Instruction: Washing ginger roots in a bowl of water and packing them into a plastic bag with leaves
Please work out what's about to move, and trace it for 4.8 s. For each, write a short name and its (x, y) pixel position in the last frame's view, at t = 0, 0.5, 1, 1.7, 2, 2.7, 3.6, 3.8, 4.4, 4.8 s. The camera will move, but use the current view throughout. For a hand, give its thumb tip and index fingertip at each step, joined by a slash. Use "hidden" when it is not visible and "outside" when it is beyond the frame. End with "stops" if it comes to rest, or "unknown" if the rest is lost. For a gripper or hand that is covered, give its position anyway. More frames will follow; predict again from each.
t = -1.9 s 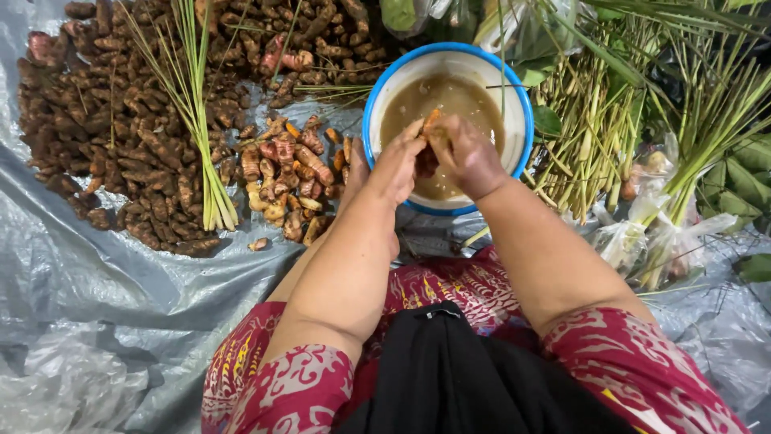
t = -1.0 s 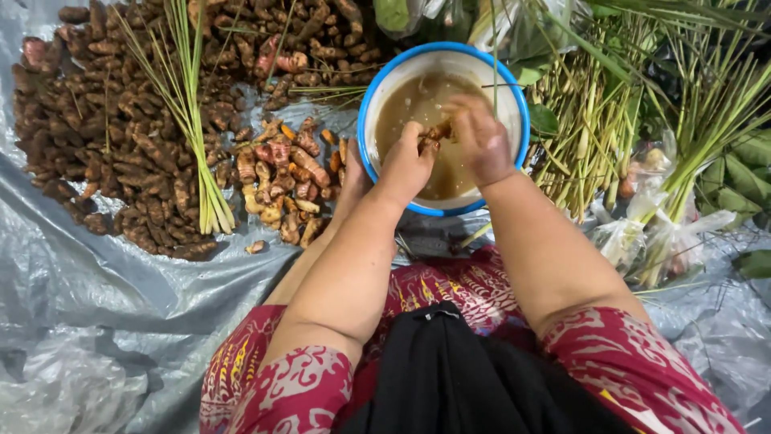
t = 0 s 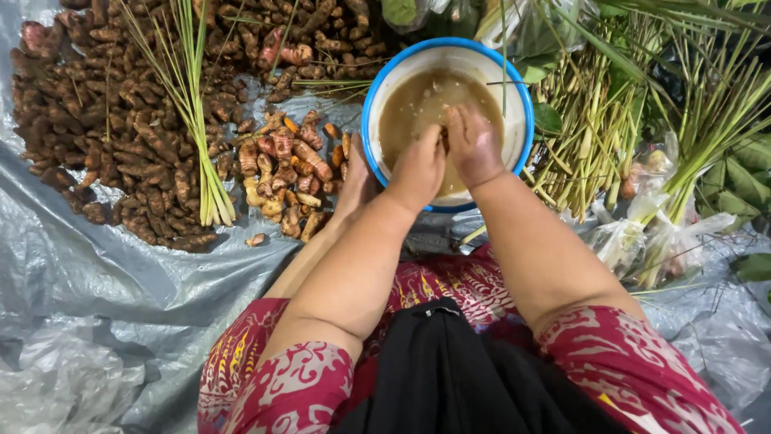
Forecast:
yellow-brown scrubbing pad: (447, 136) (464, 123) (474, 113) hidden hidden (456, 130) (462, 126) (466, 116) (441, 121) (451, 112)
small orange root: (441, 139) (454, 139) (441, 137) (456, 138) (456, 149) hidden hidden hidden hidden hidden
knobbly branched orange root: hidden hidden hidden hidden hidden hidden hidden hidden (422, 146) (438, 144)
left hand: (444, 145)/(444, 134) (450, 148)/(456, 125) (445, 137)/(448, 129) (458, 146)/(462, 126) (454, 157)/(459, 140) (320, 156)/(309, 142) (265, 121)/(264, 120) (246, 111)/(247, 117) (436, 134)/(425, 133) (440, 152)/(440, 155)
right hand: (446, 109)/(448, 120) (468, 98)/(453, 121) (458, 108)/(463, 97) (458, 107)/(453, 110) (458, 110)/(458, 125) (452, 119)/(457, 109) (458, 118)/(459, 107) (459, 123)/(465, 103) (435, 127)/(434, 102) (455, 104)/(452, 102)

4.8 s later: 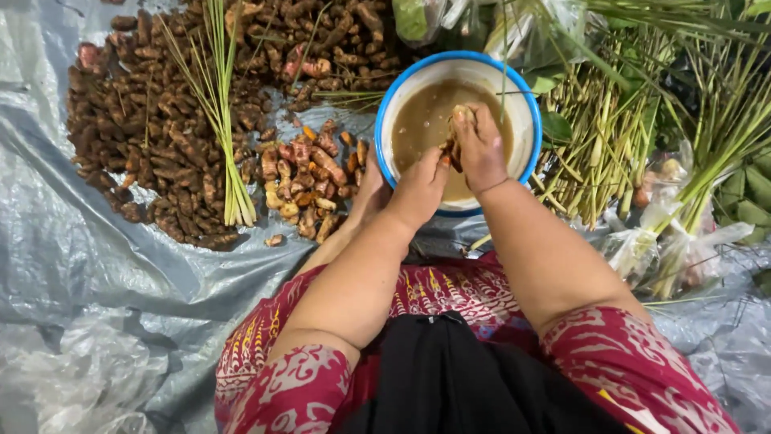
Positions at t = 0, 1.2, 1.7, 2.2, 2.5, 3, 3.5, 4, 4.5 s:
yellow-brown scrubbing pad: (459, 123) (448, 135) (460, 132) (452, 133) (458, 130) (461, 143) (453, 139) (453, 153) (458, 168)
knobbly branched orange root: (446, 153) (433, 151) (445, 152) (428, 140) (443, 144) (421, 139) (416, 136) (428, 144) (426, 149)
left hand: (448, 160)/(448, 164) (429, 156)/(428, 130) (445, 162)/(444, 147) (426, 153)/(421, 145) (437, 150)/(441, 140) (427, 143)/(427, 139) (427, 141)/(397, 127) (435, 148)/(436, 136) (419, 146)/(423, 136)
right hand: (463, 115)/(459, 113) (436, 144)/(430, 121) (452, 130)/(454, 132) (435, 137)/(437, 131) (456, 125)/(455, 128) (457, 135)/(454, 116) (441, 142)/(445, 133) (442, 138)/(445, 133) (457, 166)/(458, 154)

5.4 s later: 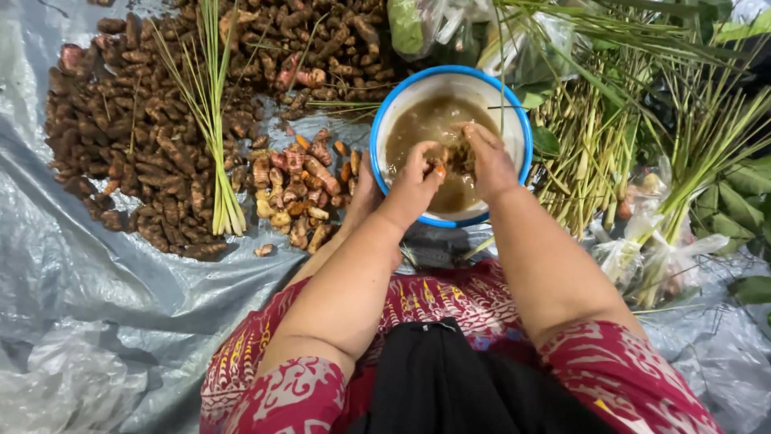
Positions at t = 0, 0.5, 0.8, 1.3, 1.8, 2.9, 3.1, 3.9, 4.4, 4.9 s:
yellow-brown scrubbing pad: (464, 154) (459, 156) (452, 153) (466, 145) (455, 154) (454, 145) (475, 151) (468, 152) (458, 156) (441, 152)
knobbly branched orange root: (438, 164) (438, 164) (429, 164) (429, 158) (441, 161) (436, 166) (430, 149) (437, 155) (436, 161) (435, 164)
left hand: (441, 171)/(436, 140) (440, 170)/(438, 143) (422, 160)/(425, 147) (433, 167)/(438, 159) (441, 174)/(445, 172) (435, 167)/(431, 174) (436, 167)/(430, 174) (435, 165)/(429, 172) (438, 164)/(441, 157) (440, 171)/(435, 174)
right hand: (459, 131)/(454, 127) (449, 135)/(453, 139) (457, 133)/(441, 116) (473, 129)/(448, 115) (450, 132)/(449, 134) (450, 144)/(443, 135) (465, 132)/(454, 128) (468, 129)/(468, 124) (448, 144)/(445, 142) (437, 151)/(430, 129)

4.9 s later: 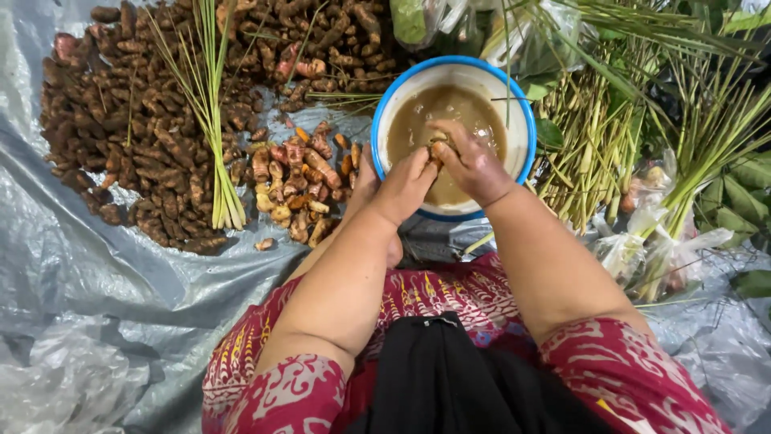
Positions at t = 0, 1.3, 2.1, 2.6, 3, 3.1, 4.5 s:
yellow-brown scrubbing pad: (440, 145) (475, 136) (433, 144) (458, 144) (461, 144) (471, 146) (446, 149)
knobbly branched orange root: (434, 157) (438, 150) (420, 148) (442, 153) (452, 157) (457, 160) (427, 144)
left hand: (439, 164)/(434, 167) (435, 154)/(436, 148) (430, 153)/(413, 144) (440, 167)/(434, 162) (440, 171)/(441, 160) (443, 168)/(444, 161) (418, 163)/(417, 159)
right hand: (436, 144)/(429, 121) (483, 138)/(480, 116) (432, 149)/(417, 124) (458, 126)/(446, 121) (453, 128)/(451, 130) (466, 122)/(466, 117) (446, 142)/(438, 128)

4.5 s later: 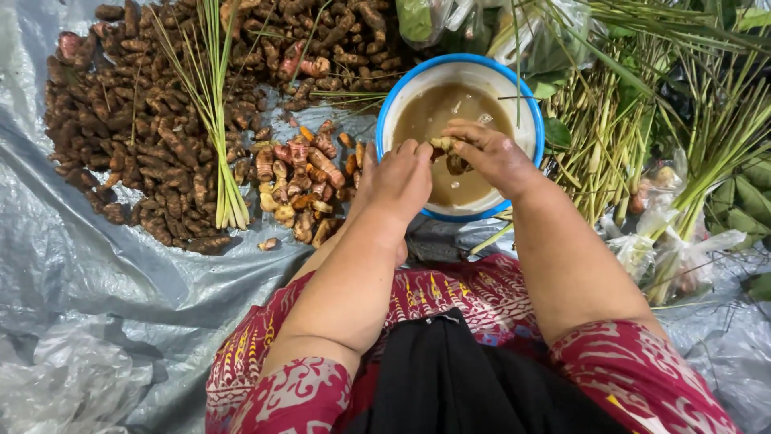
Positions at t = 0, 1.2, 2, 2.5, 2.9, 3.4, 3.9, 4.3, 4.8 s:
yellow-brown scrubbing pad: (453, 152) (476, 142) (466, 142) (460, 141) (466, 140) (476, 143) (466, 158) (462, 155) hidden
knobbly branched orange root: (434, 147) (441, 150) (418, 159) (418, 153) (430, 147) (444, 139) (450, 139) (455, 147) hidden
left hand: (424, 166)/(423, 162) (433, 159)/(429, 153) (412, 142)/(425, 144) (415, 142)/(424, 129) (434, 162)/(435, 134) (439, 157)/(445, 137) (460, 143)/(455, 125) (449, 162)/(453, 135) (440, 164)/(448, 143)
right hand: (453, 145)/(445, 131) (473, 136)/(471, 121) (466, 179)/(465, 167) (463, 136)/(458, 122) (463, 144)/(461, 132) (469, 142)/(471, 137) (462, 131)/(455, 119) (460, 128)/(464, 125) (465, 123)/(463, 121)

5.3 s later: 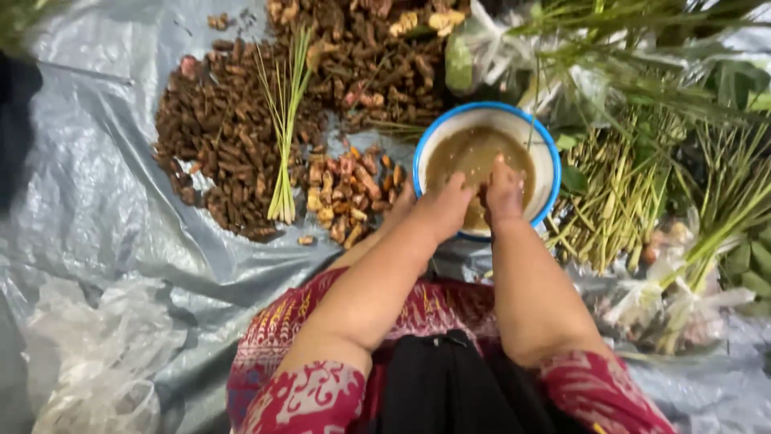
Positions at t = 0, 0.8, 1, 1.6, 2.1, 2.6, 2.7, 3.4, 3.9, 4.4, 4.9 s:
yellow-brown scrubbing pad: hidden (496, 175) (497, 174) (489, 176) (493, 172) (489, 172) (486, 173) (490, 166) (502, 169) (512, 170) (491, 178)
knobbly branched orange root: hidden (381, 153) (361, 171) hidden hidden hidden hidden hidden hidden hidden hidden
thick pinkish ginger root: (363, 98) (363, 98) (363, 98) (363, 98) (363, 98) (373, 90) (374, 93) (326, 79) (449, 148) (462, 163) (476, 183)
left hand: (472, 189)/(475, 181) (382, 166)/(382, 143) (363, 188)/(356, 165) (358, 164)/(357, 162) (357, 114)/(349, 96) (354, 109)/(356, 90) (357, 113)/(358, 86) (330, 102)/(310, 69) (454, 162)/(433, 145) (469, 172)/(455, 150) (489, 205)/(483, 175)
right hand: (491, 154)/(484, 169) (489, 163)/(491, 165) (490, 161)/(491, 164) (496, 156)/(493, 155) (502, 153)/(497, 154) (496, 153)/(491, 155) (493, 154)/(490, 156) (498, 170)/(500, 149) (505, 170)/(504, 166) (506, 154)/(501, 151) (494, 153)/(492, 154)

